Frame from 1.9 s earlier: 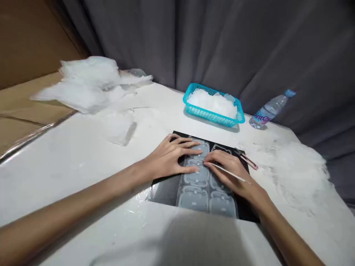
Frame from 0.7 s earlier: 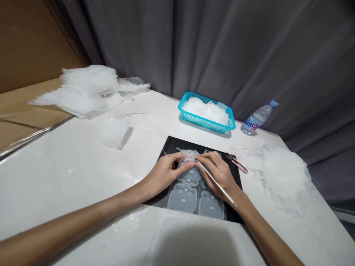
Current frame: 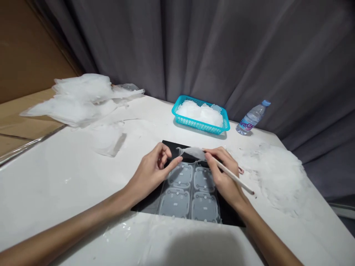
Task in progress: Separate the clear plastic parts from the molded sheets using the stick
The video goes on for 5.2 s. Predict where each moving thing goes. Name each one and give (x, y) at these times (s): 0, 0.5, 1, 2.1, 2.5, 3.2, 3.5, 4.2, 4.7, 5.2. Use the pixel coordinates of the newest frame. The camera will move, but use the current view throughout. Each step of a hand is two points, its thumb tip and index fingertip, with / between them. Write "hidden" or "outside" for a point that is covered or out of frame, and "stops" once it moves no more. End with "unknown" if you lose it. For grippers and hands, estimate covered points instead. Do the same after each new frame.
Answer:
flat white stick: (232, 175) (227, 180) (207, 177) (205, 179) (207, 167) (210, 180) (214, 181) (213, 190) (224, 169) (210, 199)
clear rounded plastic part: (195, 153) (179, 167) (188, 183) (186, 188) (186, 178) (185, 179) (184, 178) (185, 183) (185, 192) (184, 181)
left hand: (183, 158)/(172, 161) (187, 163)/(190, 168) (197, 182)/(195, 191) (189, 189)/(194, 192) (187, 183)/(187, 181) (183, 184)/(188, 178) (182, 184)/(187, 176) (186, 189)/(191, 182) (191, 185)/(187, 185) (182, 184)/(177, 185)
right hand: (207, 156)/(201, 156) (215, 156)/(201, 155) (198, 164)/(198, 168) (192, 173)/(194, 180) (199, 158)/(200, 163) (195, 176)/(194, 180) (196, 176)/(196, 180) (195, 180)/(197, 184) (209, 157)/(208, 153) (193, 179)/(192, 180)

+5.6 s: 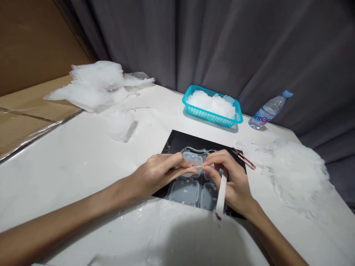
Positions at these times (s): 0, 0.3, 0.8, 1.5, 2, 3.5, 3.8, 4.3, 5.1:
flat white stick: (221, 192) (224, 186) (219, 185) (228, 182) (228, 184) (218, 154) (255, 166) (246, 177) (240, 178)
clear molded plastic sheet: (200, 193) (200, 193) (200, 193) (200, 193) (200, 193) (199, 189) (192, 176) (196, 182) (196, 182)
clear rounded plastic part: (194, 169) (197, 169) (189, 172) (195, 161) (197, 163) hidden hidden hidden hidden
left hand: (191, 174)/(186, 174) (197, 169)/(197, 164) (195, 168)/(188, 174) (191, 163)/(191, 161) (191, 163)/(192, 164) (191, 182)/(200, 147) (186, 168)/(193, 137) (209, 179)/(214, 158) (210, 185)/(212, 157)
right hand: (206, 168)/(204, 169) (208, 162)/(207, 164) (200, 166)/(197, 161) (205, 165)/(206, 156) (210, 158)/(208, 160) (217, 140)/(215, 145) (249, 153)/(225, 160) (221, 168)/(218, 168) (218, 169)/(216, 171)

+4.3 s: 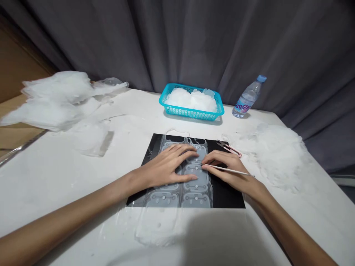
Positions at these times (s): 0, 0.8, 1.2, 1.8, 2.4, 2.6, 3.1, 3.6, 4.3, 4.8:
flat white stick: (230, 171) (225, 173) (226, 176) (222, 179) (218, 179) (219, 178) (243, 145) (234, 162) (204, 165) (209, 152)
clear rounded plastic part: (197, 154) (197, 154) (197, 154) (197, 154) (197, 154) (196, 153) (212, 133) (184, 160) (184, 167) (187, 164)
left hand: (196, 179)/(199, 157) (197, 185)/(198, 156) (197, 185)/(198, 157) (198, 185)/(198, 157) (197, 186)/(197, 156) (196, 185)/(195, 152) (198, 180)/(195, 141) (194, 152)/(191, 158) (193, 160)/(190, 165) (191, 159)/(193, 162)
right hand: (205, 166)/(202, 167) (202, 168)/(201, 170) (207, 169)/(203, 172) (203, 170)/(200, 171) (199, 169)/(193, 162) (199, 167)/(195, 164) (227, 130)/(223, 133) (212, 150)/(200, 154) (191, 157)/(194, 161) (208, 140)/(208, 141)

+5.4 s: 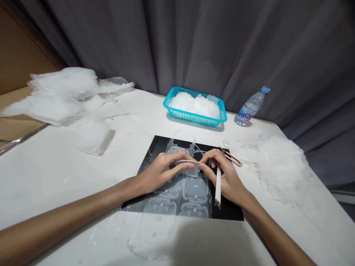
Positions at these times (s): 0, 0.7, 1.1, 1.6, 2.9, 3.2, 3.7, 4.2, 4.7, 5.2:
flat white stick: (218, 185) (223, 174) (220, 172) (222, 175) (216, 183) (217, 185) (217, 185) (214, 183) (215, 183) (221, 181)
clear rounded plastic part: (190, 166) (192, 167) (196, 162) (198, 164) (192, 168) (192, 168) (192, 164) (189, 164) (191, 170) (191, 170)
left hand: (191, 165)/(197, 165) (196, 167)/(196, 164) (194, 167)/(192, 157) (195, 163)/(192, 165) (195, 166)/(192, 170) (197, 172)/(191, 171) (195, 169)/(195, 168) (194, 167)/(191, 165) (194, 166)/(194, 171) (195, 168)/(195, 171)
right hand: (201, 165)/(202, 166) (202, 162)/(202, 152) (205, 161)/(207, 165) (207, 161)/(207, 162) (201, 164)/(199, 162) (203, 164)/(202, 164) (202, 168)/(205, 167) (199, 169)/(201, 167) (200, 167)/(203, 172) (201, 165)/(197, 165)

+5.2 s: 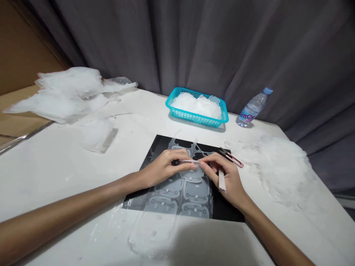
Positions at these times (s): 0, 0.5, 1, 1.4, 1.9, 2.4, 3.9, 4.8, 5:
flat white stick: (222, 180) (221, 184) (219, 181) (216, 182) (218, 185) (220, 176) (212, 187) stops
left hand: (196, 167)/(196, 170) (196, 163)/(187, 170) (198, 168)/(188, 172) (195, 163)/(192, 170) (193, 159)/(191, 168) (195, 163)/(190, 167) (193, 159)/(195, 161) (193, 163)/(194, 165) (193, 163)/(194, 165)
right hand: (202, 165)/(198, 164) (206, 163)/(205, 168) (203, 163)/(202, 164) (202, 163)/(201, 156) (207, 162)/(208, 163) (207, 160)/(208, 147) (205, 162)/(203, 162) (199, 163)/(195, 159) (201, 162)/(199, 162)

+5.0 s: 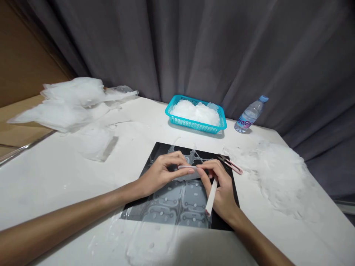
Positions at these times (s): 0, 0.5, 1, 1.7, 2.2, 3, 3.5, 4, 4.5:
flat white stick: (211, 197) (218, 191) (214, 195) (195, 199) (195, 204) (197, 202) (203, 202) (212, 189) (207, 190)
clear rounded plastic part: (189, 172) (193, 175) (189, 174) (180, 156) hidden hidden hidden hidden hidden
left hand: (193, 171)/(194, 173) (195, 174)/(191, 176) (193, 174)/(193, 174) (187, 150)/(184, 152) (186, 135)/(185, 125) (189, 127)/(189, 129) (185, 172)/(186, 169) (178, 194)/(184, 173) (178, 196)/(182, 173)
right hand: (201, 171)/(198, 170) (205, 169)/(204, 168) (202, 171)/(201, 176) (184, 186)/(191, 180) (184, 191)/(189, 181) (185, 191)/(189, 179) (190, 192)/(197, 187) (188, 179)/(189, 187) (183, 186)/(184, 187)

